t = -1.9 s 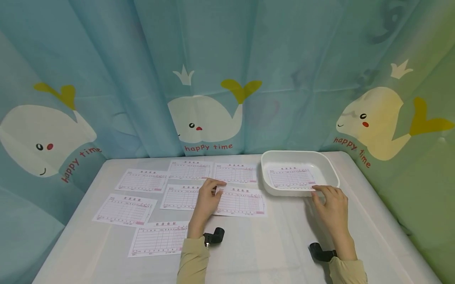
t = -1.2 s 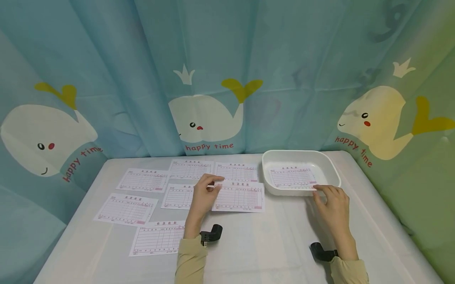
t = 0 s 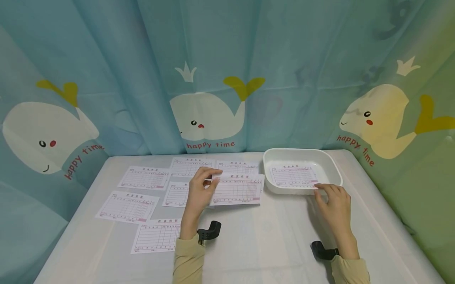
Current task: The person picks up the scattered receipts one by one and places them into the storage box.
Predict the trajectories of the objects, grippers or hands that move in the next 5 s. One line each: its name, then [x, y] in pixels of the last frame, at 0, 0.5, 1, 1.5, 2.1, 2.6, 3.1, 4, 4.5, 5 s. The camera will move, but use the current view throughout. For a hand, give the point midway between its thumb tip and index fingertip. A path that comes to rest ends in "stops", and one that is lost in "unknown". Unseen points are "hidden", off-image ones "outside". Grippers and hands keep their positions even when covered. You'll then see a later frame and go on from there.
white receipt with red print: [237, 190] [238, 189] [249, 184] [262, 180] [275, 175] [283, 172] [290, 169] [291, 164] [296, 167] [296, 173]
left hand: [221, 177] [221, 176] [232, 172] [242, 167] [255, 162] [264, 158] [271, 156] [273, 150] [282, 153] [285, 158]

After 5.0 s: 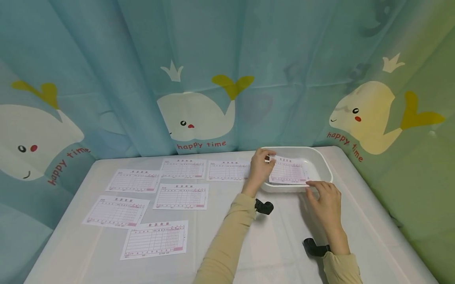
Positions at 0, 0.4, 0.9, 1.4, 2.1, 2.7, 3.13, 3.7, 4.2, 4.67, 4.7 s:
left hand: [276, 157] [273, 158] [270, 161] [263, 168] [242, 174] [211, 180] [185, 186] [158, 199] [155, 215] [165, 224] [165, 224]

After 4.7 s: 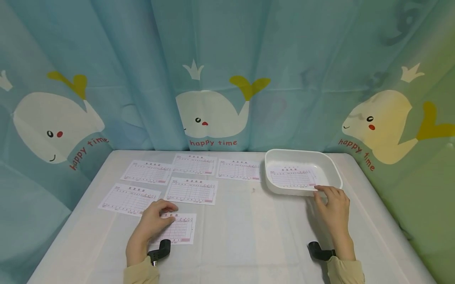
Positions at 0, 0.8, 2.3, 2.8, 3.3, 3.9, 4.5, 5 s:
white receipt with red print: [167, 229] [168, 228] [181, 225] [197, 219] [215, 210] [233, 195] [254, 176] [269, 168]
left hand: [174, 216] [174, 217] [188, 209] [204, 203] [222, 195] [241, 181] [260, 164] [276, 156]

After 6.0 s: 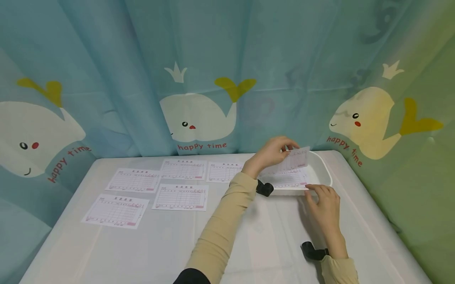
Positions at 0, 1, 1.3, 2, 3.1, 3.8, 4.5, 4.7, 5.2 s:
white receipt with red print: [286, 163] [287, 180] stops
left hand: [295, 150] [300, 162] [296, 164] [284, 171] [243, 182] [202, 176] [164, 184] [162, 187] [161, 190]

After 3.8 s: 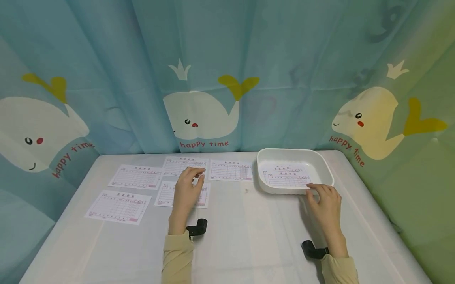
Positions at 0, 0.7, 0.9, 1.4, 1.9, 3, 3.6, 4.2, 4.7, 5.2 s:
white receipt with red print: [171, 194] [171, 194] [171, 194] [171, 194] [180, 194] [181, 192] [182, 191] [181, 190] [186, 191] [190, 189]
left hand: [204, 174] [166, 181] [164, 184] [163, 187] [162, 187] [162, 189] [161, 191] [161, 190] [165, 186] [168, 183]

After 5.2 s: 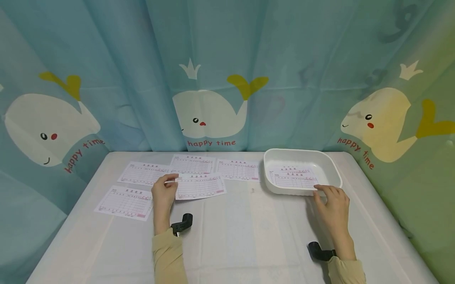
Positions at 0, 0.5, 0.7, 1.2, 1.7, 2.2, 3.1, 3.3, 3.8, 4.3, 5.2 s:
white receipt with red print: [200, 186] [204, 178] [207, 175] [217, 171] [236, 169] [252, 170] [278, 165] [284, 166] [299, 170] [299, 174] [297, 177]
left hand: [175, 180] [177, 174] [180, 172] [191, 168] [209, 166] [228, 166] [260, 158] [266, 158] [282, 159] [284, 160] [279, 161]

